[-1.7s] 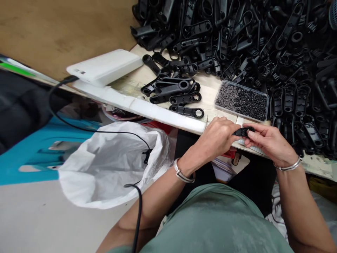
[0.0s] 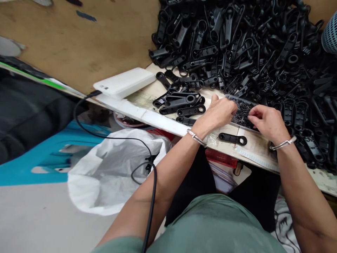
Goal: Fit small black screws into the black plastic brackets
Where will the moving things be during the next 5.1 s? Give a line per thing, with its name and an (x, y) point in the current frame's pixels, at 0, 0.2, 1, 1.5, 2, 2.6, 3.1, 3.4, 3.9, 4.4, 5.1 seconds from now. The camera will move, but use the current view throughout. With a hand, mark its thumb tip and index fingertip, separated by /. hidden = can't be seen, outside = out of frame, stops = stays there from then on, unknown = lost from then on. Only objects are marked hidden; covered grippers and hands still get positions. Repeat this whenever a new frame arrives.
black plastic bracket: (232, 139) (232, 139) (232, 139) (232, 139) (232, 139) (232, 139) (231, 140) (233, 142) (228, 141) (228, 139) (239, 143)
small black screw: hidden hidden (246, 109) (256, 130) (252, 132) (247, 135) (246, 140) (243, 142) hidden hidden hidden
left hand: (177, 114)/(181, 120) (180, 112)/(184, 116) (187, 112)/(190, 110) (199, 134)/(193, 126) (198, 138)/(193, 131) (198, 140)/(193, 134) (177, 141)/(182, 138) (178, 144)/(181, 143) (178, 143)/(181, 144) (176, 142)/(181, 145) (175, 141)/(182, 143)
right hand: (200, 118)/(198, 119) (198, 116)/(199, 115) (192, 114)/(193, 111) (199, 132)/(201, 127) (195, 135)/(198, 130) (198, 136)/(193, 136) (203, 141)/(200, 142) (201, 144)/(197, 145) (195, 143)/(193, 144) (196, 143)/(195, 148) (194, 140)/(192, 145)

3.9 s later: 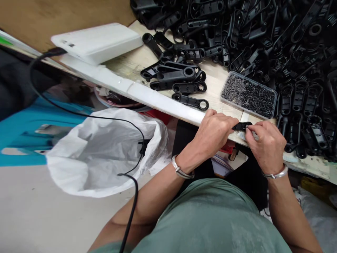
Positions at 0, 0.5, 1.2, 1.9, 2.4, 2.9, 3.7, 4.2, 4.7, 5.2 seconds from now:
black plastic bracket: (240, 126) (241, 125) (251, 128) (263, 133) (266, 140) (335, 144) hidden hidden hidden hidden
black plastic bracket: (190, 101) (190, 101) (190, 101) (190, 101) (190, 101) (190, 101) (190, 101) (190, 101) (208, 98) (242, 116)
left hand: (181, 128)/(184, 129) (179, 127)/(184, 130) (178, 125)/(185, 128) (199, 133)/(201, 126) (201, 135)/(204, 129) (186, 129)/(203, 113) (140, 90)/(140, 89) (143, 99)/(145, 105) (150, 101)/(151, 104) (192, 115)/(191, 118)
right hand: (200, 128)/(196, 130) (201, 128)/(198, 134) (200, 125)/(196, 131) (208, 130)/(211, 121) (208, 130)/(209, 119) (258, 127)/(260, 106) (297, 95)/(285, 84) unknown

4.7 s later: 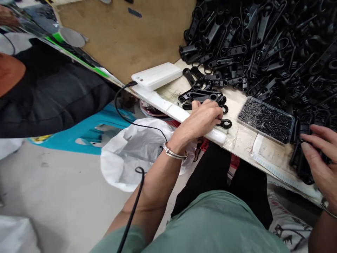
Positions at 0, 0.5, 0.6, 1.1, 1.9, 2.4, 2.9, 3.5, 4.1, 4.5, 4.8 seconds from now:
black plastic bracket: (222, 124) (258, 145) (257, 146) (257, 151) (259, 150) (255, 147) stops
small black screw: hidden hidden hidden hidden hidden hidden hidden (287, 131) (293, 135) (297, 137) (287, 137)
left hand: (169, 121)/(170, 123) (206, 138)/(205, 141) (207, 144)/(207, 141) (200, 147)/(205, 146) (201, 147)/(202, 147) (195, 140)/(194, 141) (210, 122)/(210, 130) (208, 119)/(213, 122) (212, 127)/(213, 126) (201, 112)/(203, 116) (195, 112)/(196, 118)
right hand: (250, 147)/(246, 135) (215, 139)/(211, 133) (217, 140)/(213, 134) (215, 146)/(212, 140) (213, 144)/(212, 142) (223, 138)/(220, 135) (218, 127)/(215, 124) (226, 125)/(224, 122) (228, 130)/(230, 126) (235, 130)/(236, 128) (229, 132)/(229, 129)

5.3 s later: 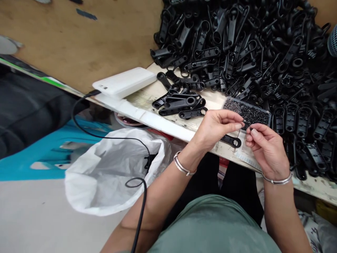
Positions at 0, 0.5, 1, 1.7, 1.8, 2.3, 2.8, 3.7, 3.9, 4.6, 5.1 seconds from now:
black plastic bracket: (230, 141) (230, 141) (230, 141) (230, 141) (230, 141) (224, 142) (226, 147) (221, 142) (221, 142) (218, 142) (215, 141)
small black screw: (250, 129) (245, 137) (242, 136) (242, 143) (242, 144) (241, 147) hidden hidden hidden hidden hidden
left hand: (196, 128)/(193, 122) (199, 139)/(191, 132) (196, 143)/(192, 136) (189, 144)/(194, 143) (188, 145)/(194, 143) (173, 142)/(175, 142) (181, 152)/(179, 151) (180, 151)/(180, 151) (180, 151)/(180, 151) (180, 151)/(178, 153) (180, 151)/(179, 154)
right hand: (200, 132)/(201, 128) (195, 141)/(198, 137) (193, 142)/(198, 136) (190, 144)/(190, 145) (190, 144)/(190, 145) (199, 149)/(198, 149) (195, 148)/(193, 151) (192, 149)/(194, 154) (192, 150)/(192, 153) (194, 147)/(195, 151) (196, 149)/(195, 153)

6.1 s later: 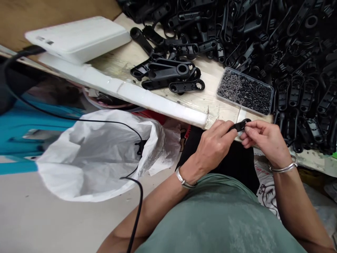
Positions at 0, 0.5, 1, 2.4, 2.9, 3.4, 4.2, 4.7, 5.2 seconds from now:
black plastic bracket: (239, 126) (242, 128) (252, 129) hidden hidden hidden hidden hidden hidden
black plastic bracket: (187, 86) (187, 86) (187, 86) (187, 86) (207, 82) (239, 113) (234, 118) (240, 117) (240, 117)
left hand: (185, 133)/(185, 137) (184, 137)/(186, 138) (190, 140)/(192, 143) (132, 93)/(130, 92) (144, 83)/(145, 94) (179, 115)/(180, 111) (182, 125)/(184, 123) (174, 88)/(176, 96) (181, 90)/(182, 101)
right hand: (192, 129)/(193, 129) (194, 130)/(195, 126) (202, 130)/(211, 121) (294, 113)/(300, 102) unknown

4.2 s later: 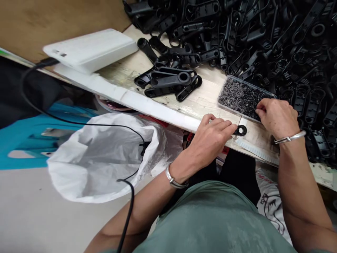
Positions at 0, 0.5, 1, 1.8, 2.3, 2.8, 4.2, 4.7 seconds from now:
small black screw: hidden hidden hidden (280, 105) (285, 106) (279, 110) (254, 119) (253, 133)
left hand: (182, 134)/(185, 132) (175, 97)/(177, 105) (182, 99)/(183, 109) (187, 93)/(190, 96) (203, 103)/(197, 98) (208, 116)/(202, 108) (199, 121)/(202, 117) (179, 132)/(180, 131)
right hand: (209, 113)/(207, 113) (208, 110)/(208, 108) (212, 109)/(209, 106) (213, 108)/(211, 104) (211, 109)/(212, 105) (204, 114)/(207, 109) (202, 120)/(198, 121) (204, 134)/(199, 135)

